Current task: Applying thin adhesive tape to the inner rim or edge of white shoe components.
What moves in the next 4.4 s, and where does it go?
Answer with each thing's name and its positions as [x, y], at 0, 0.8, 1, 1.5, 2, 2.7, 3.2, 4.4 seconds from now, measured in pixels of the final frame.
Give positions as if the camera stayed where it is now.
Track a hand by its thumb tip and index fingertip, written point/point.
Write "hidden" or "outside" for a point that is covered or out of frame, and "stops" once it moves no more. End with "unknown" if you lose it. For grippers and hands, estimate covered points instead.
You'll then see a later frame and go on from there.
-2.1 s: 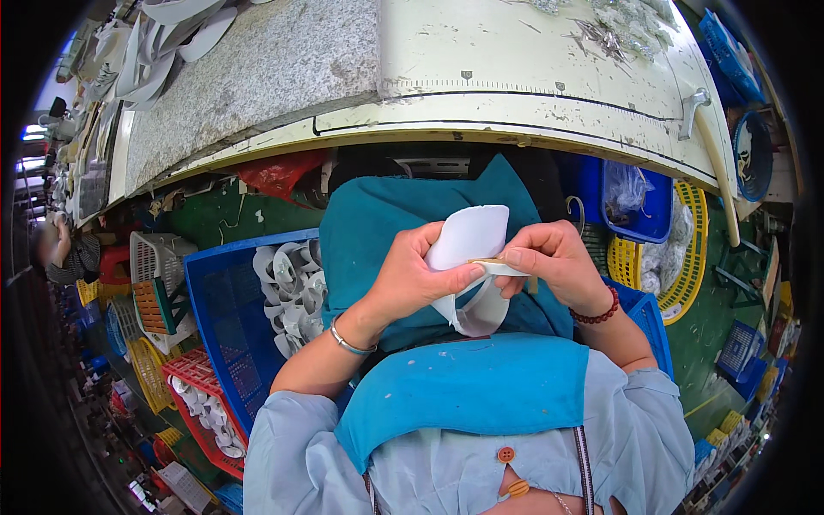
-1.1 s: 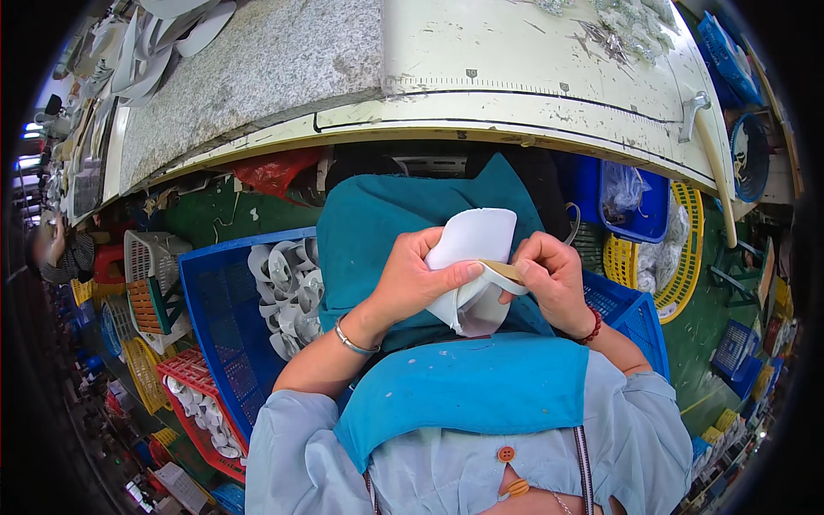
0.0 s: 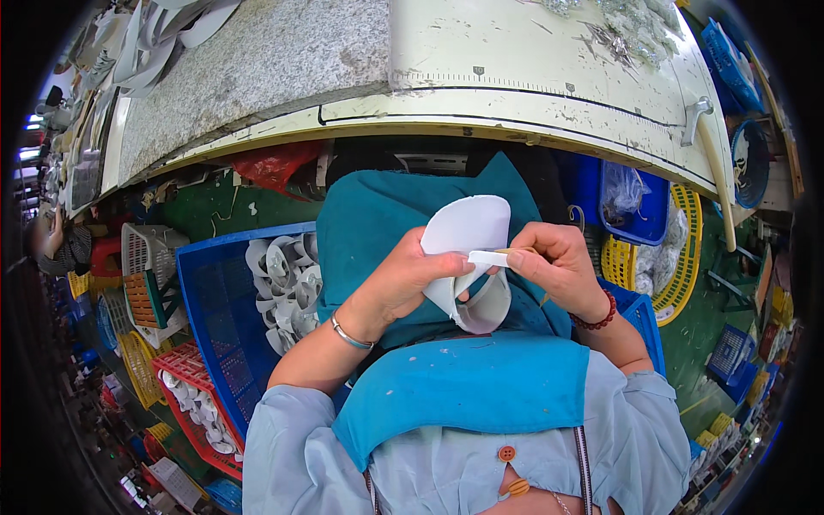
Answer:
white adhesive tape strip with tan backing: [496, 259] [499, 254] [501, 251] [499, 254] [512, 246] [487, 228] [499, 240] [501, 222]
white shoe upper: hidden hidden hidden hidden hidden hidden outside [396, 51]
left hand: [473, 260]/[489, 237] [482, 269]/[495, 245] [480, 254]/[487, 245] [486, 258]/[485, 251] [484, 254]/[481, 249] [245, 157]/[243, 141] outside [369, 38]/[356, 9]
right hand: [513, 259]/[512, 266] [507, 255]/[515, 260] [506, 255]/[515, 260] [507, 255]/[506, 260] [497, 253]/[513, 250] [481, 235]/[489, 235] [494, 242]/[499, 244] [502, 222]/[498, 227]

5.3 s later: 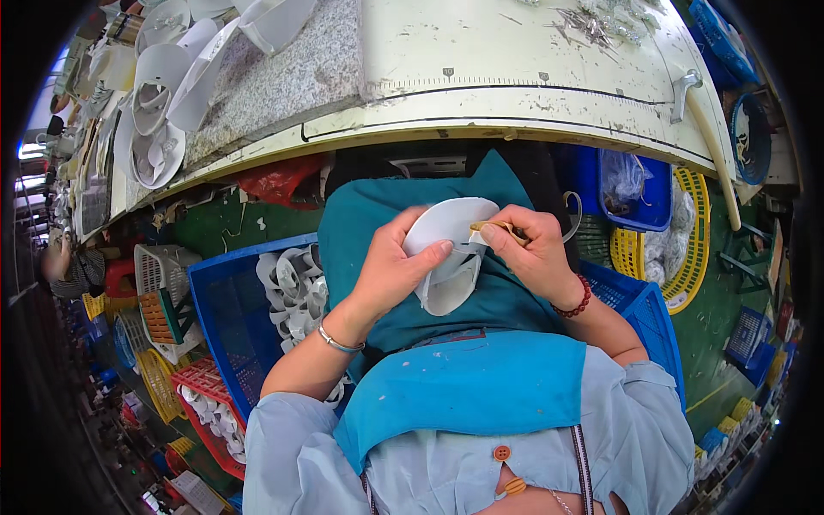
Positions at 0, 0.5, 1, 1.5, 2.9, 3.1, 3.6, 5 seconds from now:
white adhesive tape strip with tan backing: [489, 232] [478, 233] [475, 235] [474, 237] [482, 245] [477, 244] [488, 253] [481, 243]
white shoe upper: [201, 77] [201, 77] [201, 77] [201, 77] [201, 77] [201, 77] [201, 77] [214, 52]
left hand: [452, 254]/[450, 231] [431, 244]/[435, 206] [439, 254]/[449, 228] [456, 247]/[456, 238] [456, 257]/[461, 216] [453, 251]/[463, 213] [463, 251]/[461, 236] [217, 59]/[203, 44]
right hand: [485, 232]/[488, 238] [474, 235]/[479, 241] [471, 237]/[478, 241] [476, 238]/[478, 240] [498, 237]/[501, 245] [495, 241]/[499, 249] [486, 255]/[496, 253] [490, 246]/[494, 246]

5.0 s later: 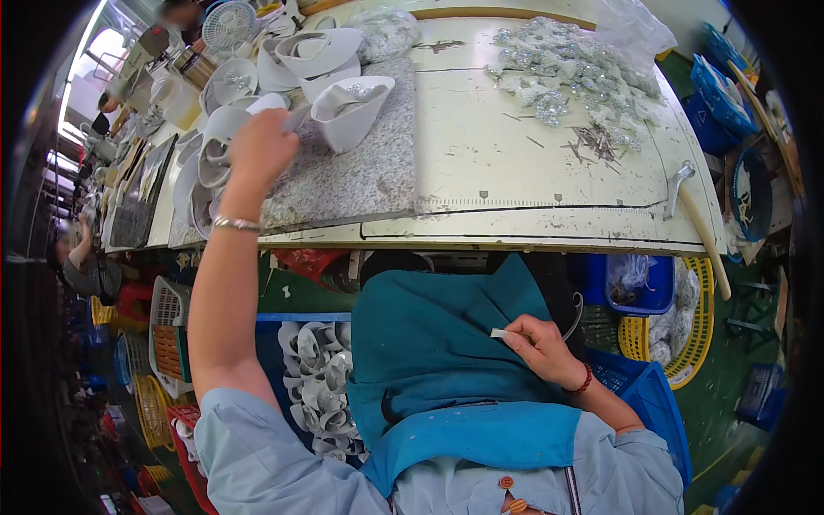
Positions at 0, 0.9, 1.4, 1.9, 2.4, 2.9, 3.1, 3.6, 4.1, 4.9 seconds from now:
white shoe upper: [286, 126] [470, 345] [468, 344] [471, 345] [471, 344] [468, 344] [470, 346] [472, 347] [473, 350] [465, 347]
left hand: [290, 136]/[277, 116] [454, 341]/[468, 311] [472, 334]/[471, 311] [481, 346]/[473, 315] [477, 352]/[473, 316] [468, 330]/[462, 294] [469, 337]/[470, 305] [476, 333]/[480, 325] [470, 332]/[476, 327] [463, 340]/[471, 322]
right hand: [507, 337]/[510, 337] [496, 345]/[502, 352] [489, 343]/[498, 347] [500, 336]/[500, 346] [506, 334]/[505, 347] [512, 327]/[514, 330] [510, 325]/[512, 326] [511, 327]/[512, 328] [542, 343]/[527, 306] [506, 333]/[509, 339]

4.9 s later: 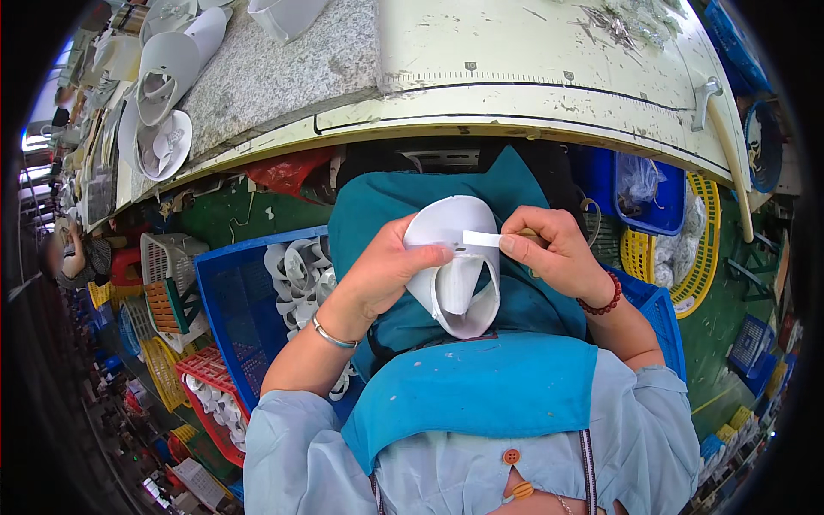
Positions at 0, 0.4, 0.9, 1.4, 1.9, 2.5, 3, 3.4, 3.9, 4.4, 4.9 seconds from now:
white adhesive tape strip with tan backing: [485, 239] [477, 249] [490, 249] [489, 252] [506, 248] [508, 239] [488, 248] [483, 252] [484, 247] [496, 249] [499, 250]
white shoe upper: [162, 145] [162, 145] [162, 145] [162, 145] [162, 145] [184, 138] [464, 257] stops
left hand: [452, 253]/[461, 229] [446, 250]/[463, 220] [471, 249]/[466, 220] [451, 254]/[447, 233] [214, 216]/[196, 191] [176, 174]/[181, 150] [439, 236]/[450, 221] [452, 236]/[469, 224] [465, 244]/[464, 221] [480, 253]/[479, 238] [479, 252]/[476, 238]
right hand: [505, 243]/[509, 250] [495, 254]/[501, 255] [490, 256]/[499, 255] [476, 246]/[494, 249] [496, 255]/[503, 253] [503, 244]/[508, 247] [498, 258]/[503, 272] [492, 256]/[504, 268] [499, 244]/[515, 253] [513, 244]/[522, 253] [496, 255]/[510, 256]

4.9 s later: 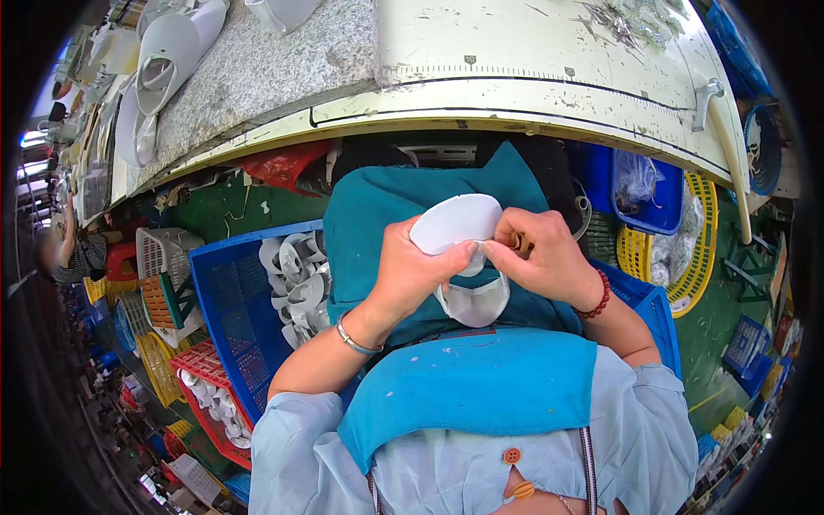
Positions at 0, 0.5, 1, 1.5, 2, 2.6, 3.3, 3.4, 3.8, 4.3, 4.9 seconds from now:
white adhesive tape strip with tan backing: [494, 245] [508, 224] [497, 225] [561, 210] [491, 244] [485, 251] [485, 254] [487, 254] [494, 255] [491, 259] [475, 261]
white shoe upper: [461, 254] [317, 290] hidden hidden hidden hidden hidden hidden hidden hidden hidden
white shoe upper: [282, 13] [282, 13] outside [459, 107] [457, 252] [455, 253] stops
left hand: [474, 247]/[471, 233] [317, 272]/[318, 267] outside [404, 139]/[410, 65] [450, 249]/[459, 243] [472, 262]/[472, 238] [466, 257]/[469, 242] [465, 257]/[468, 241] [476, 256]/[474, 234] [470, 256]/[469, 238] [464, 251]/[469, 239]
right hand: [492, 250]/[506, 251] [503, 226]/[516, 228] [499, 233]/[501, 240] [564, 217]/[543, 212] [497, 251]/[493, 261] [484, 254]/[491, 270] [496, 250]/[493, 273] [497, 247]/[493, 271] [486, 257]/[488, 261] [501, 249]/[499, 256] [483, 267]/[490, 273]

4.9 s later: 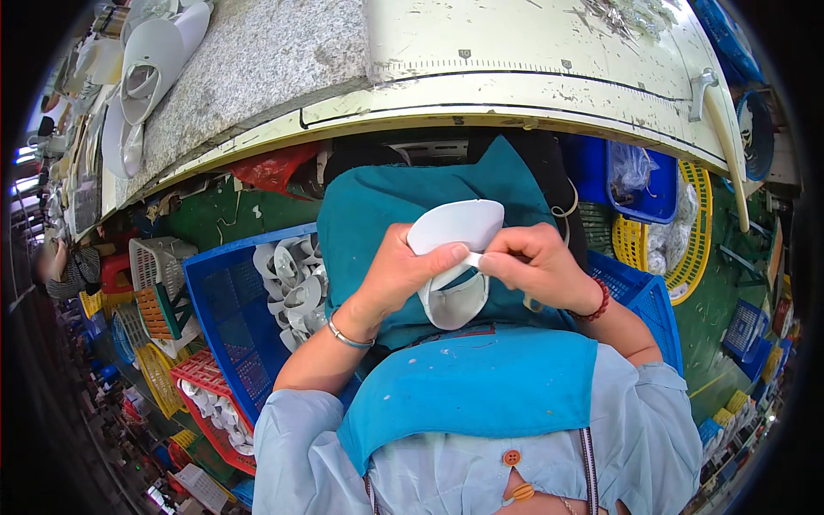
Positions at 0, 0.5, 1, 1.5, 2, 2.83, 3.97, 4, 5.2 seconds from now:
white adhesive tape strip with tan backing: [476, 260] [467, 246] [470, 243] [485, 245] [498, 247] [503, 202] [490, 214] [492, 215] [481, 231]
white shoe upper: [455, 259] [450, 255] [450, 253] [451, 253] [461, 252] [311, 295] hidden hidden hidden
white shoe upper: [149, 68] [149, 68] [149, 68] [149, 68] [149, 68] [149, 68] [245, 34] [250, 39] [457, 238]
left hand: [466, 251]/[469, 238] [444, 231]/[459, 232] [464, 246]/[466, 227] [469, 249]/[467, 226] [469, 249]/[466, 237] [301, 297]/[294, 278] [245, 15]/[232, 2] [245, 12]/[231, 1] [443, 234]/[457, 203]
right hand: [485, 267]/[491, 272] [484, 250]/[488, 260] [479, 247]/[488, 255] [485, 251]/[494, 252] [492, 251]/[504, 254] [502, 197]/[514, 209] [494, 213]/[498, 219] [494, 215]/[498, 221] [485, 233]/[492, 241]

